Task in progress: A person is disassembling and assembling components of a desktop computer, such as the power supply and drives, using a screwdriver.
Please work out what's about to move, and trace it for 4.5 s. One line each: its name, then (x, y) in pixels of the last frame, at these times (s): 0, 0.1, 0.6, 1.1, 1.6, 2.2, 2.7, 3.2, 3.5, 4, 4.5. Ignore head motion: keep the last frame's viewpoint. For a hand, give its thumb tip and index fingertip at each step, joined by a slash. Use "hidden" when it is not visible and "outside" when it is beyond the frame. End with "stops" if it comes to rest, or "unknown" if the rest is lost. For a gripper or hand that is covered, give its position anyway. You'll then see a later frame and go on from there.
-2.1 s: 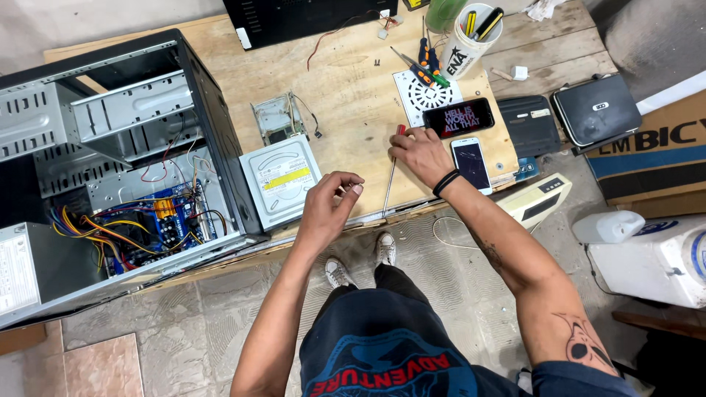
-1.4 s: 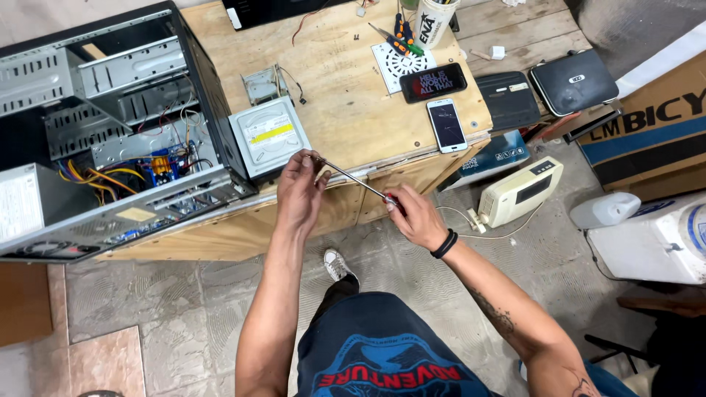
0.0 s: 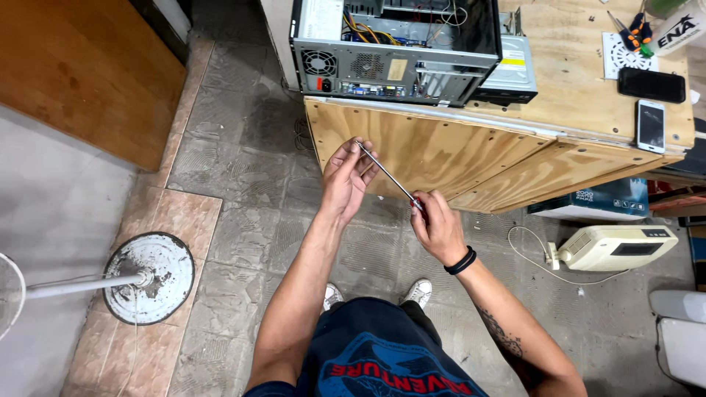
long red-handled screwdriver: (398, 185) (383, 184) (363, 157) (374, 132) (361, 160) (361, 168) (329, 136) (323, 119) (321, 116) stops
small metal screw: (357, 141) (343, 138) (332, 111) (355, 86) (364, 116) (365, 124) (321, 86) (318, 67) (318, 62) stops
left hand: (357, 146)/(361, 138) (343, 142)/(348, 135) (330, 113)/(337, 107) (331, 53)/(334, 50) (375, 34)/(344, 17) (365, 13)/(348, 18) stops
right hand: (414, 208)/(413, 194) (396, 207)/(396, 193) (373, 181)/(371, 169) (381, 154)/(380, 145) (357, 181)/(362, 178) (356, 189)/(361, 186) (329, 156)/(334, 150) (320, 145)/(328, 137) (317, 141)/(324, 134) stops

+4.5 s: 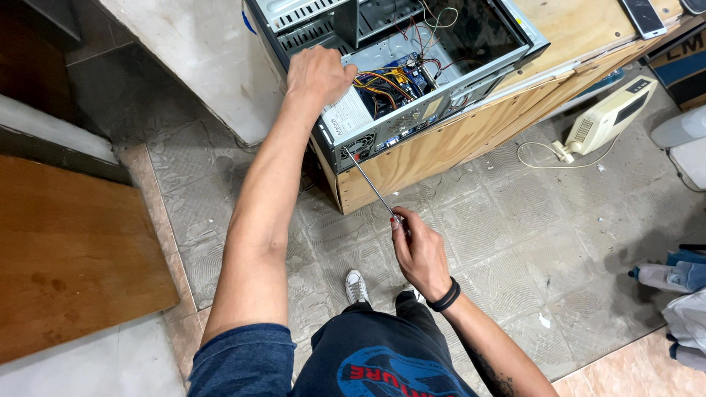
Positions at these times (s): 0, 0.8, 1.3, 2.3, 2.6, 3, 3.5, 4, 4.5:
long red-handled screwdriver: (382, 198) (378, 199) (375, 206) (371, 206) (374, 205) (371, 207) (368, 208) (373, 207) (377, 209)
right hand: (396, 224)/(393, 212) (389, 223)/(398, 220) (386, 245)/(386, 225) (379, 226)/(374, 233) (386, 228)/(385, 229) (382, 221)/(373, 235) (371, 235)/(374, 231) (383, 227)/(382, 234) (386, 238)/(392, 219)

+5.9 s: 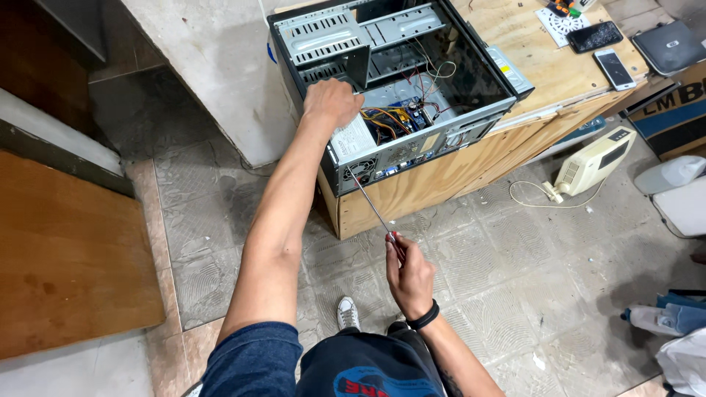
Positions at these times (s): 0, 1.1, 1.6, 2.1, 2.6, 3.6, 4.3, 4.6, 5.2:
long red-handled screwdriver: (381, 219) (399, 228) (399, 228) (398, 228) (398, 228) (398, 232) (395, 236) stops
small metal screw: (350, 170) (370, 178) stops
left hand: (358, 93)/(343, 104) (367, 98)/(354, 115) stops
right hand: (390, 244)/(396, 238) (407, 249)/(412, 248) (407, 257)/(412, 242) (405, 254)/(415, 250) (411, 248)/(400, 251) (409, 262)/(407, 252) (413, 253)/(394, 262) (399, 258)/(408, 249) (393, 267)/(399, 252)

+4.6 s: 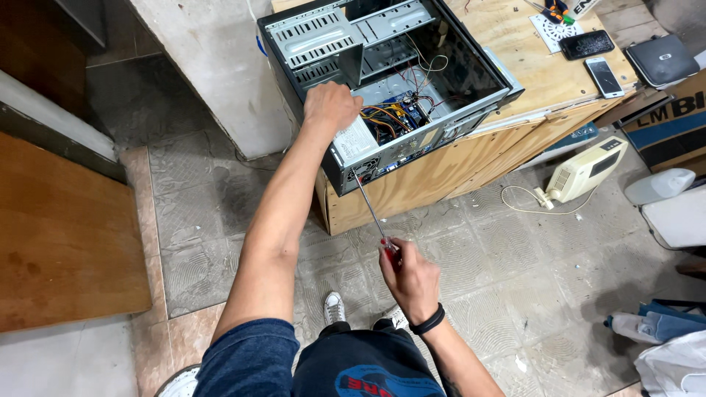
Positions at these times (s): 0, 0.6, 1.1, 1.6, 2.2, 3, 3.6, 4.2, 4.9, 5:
right hand: (381, 252)/(391, 242) (375, 259)/(382, 246) (392, 243)/(382, 250) (396, 239)/(402, 240) (391, 244)/(394, 242) (383, 263)/(394, 247) (411, 246)/(392, 247) (395, 245)/(402, 240) (400, 236)/(393, 244) (400, 237)/(402, 241)

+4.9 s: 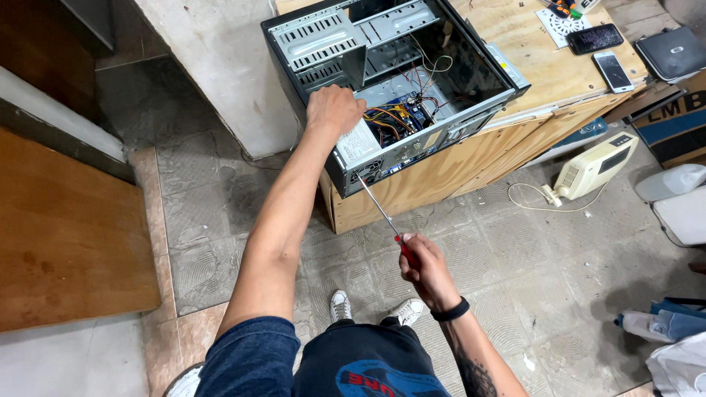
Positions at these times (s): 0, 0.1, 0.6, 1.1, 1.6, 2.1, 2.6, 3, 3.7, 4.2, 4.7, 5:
long red-handled screwdriver: (392, 225) (392, 224) (390, 226) (390, 229) (390, 226) (433, 237) (515, 242) (545, 216) (574, 149) (573, 72) (541, 20) (531, 27)
left hand: (357, 100)/(346, 114) (357, 100)/(346, 113) (361, 96)/(346, 113) (361, 100)/(350, 116) (360, 101)/(349, 113) (341, 90)/(338, 92) (317, 296)/(312, 302) (362, 303)/(358, 318) (388, 252)/(394, 239) (398, 243)/(405, 237) (444, 201)/(441, 204) (442, 205)/(440, 209)
right hand: (404, 235)/(397, 243) (403, 236)/(406, 240) (398, 256)/(403, 244) (398, 252)/(403, 249) (397, 244)/(401, 247) (442, 258)/(450, 246) (524, 226)/(517, 231) (552, 199)/(543, 198) (572, 116)/(564, 126) (564, 47)/(560, 45) (537, 19)/(542, 20) (537, 24)/(534, 26)

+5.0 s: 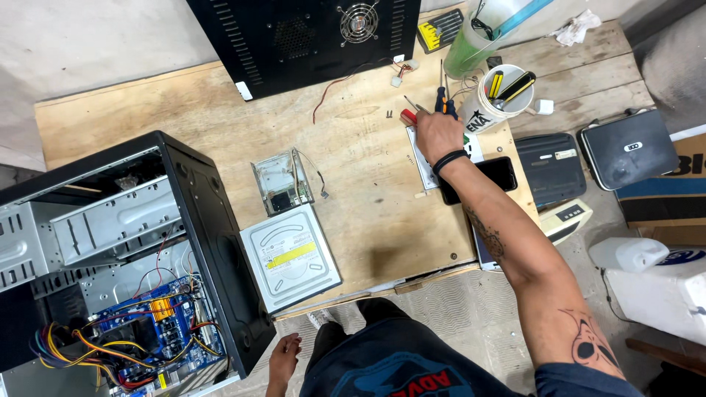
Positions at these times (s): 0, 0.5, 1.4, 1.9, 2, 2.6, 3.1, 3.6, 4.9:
long red-handled screwdriver: (419, 127) (407, 187) (376, 375) outside outside outside outside outside outside
small metal screw: hidden hidden (343, 349) (290, 396) outside outside outside outside outside
left hand: (296, 335)/(300, 331) (329, 333)/(334, 335) (343, 341)/(352, 333) outside outside outside outside outside outside
right hand: (426, 125)/(425, 126) (374, 177)/(386, 183) (337, 360)/(339, 350) outside outside/(371, 396) outside outside outside outside

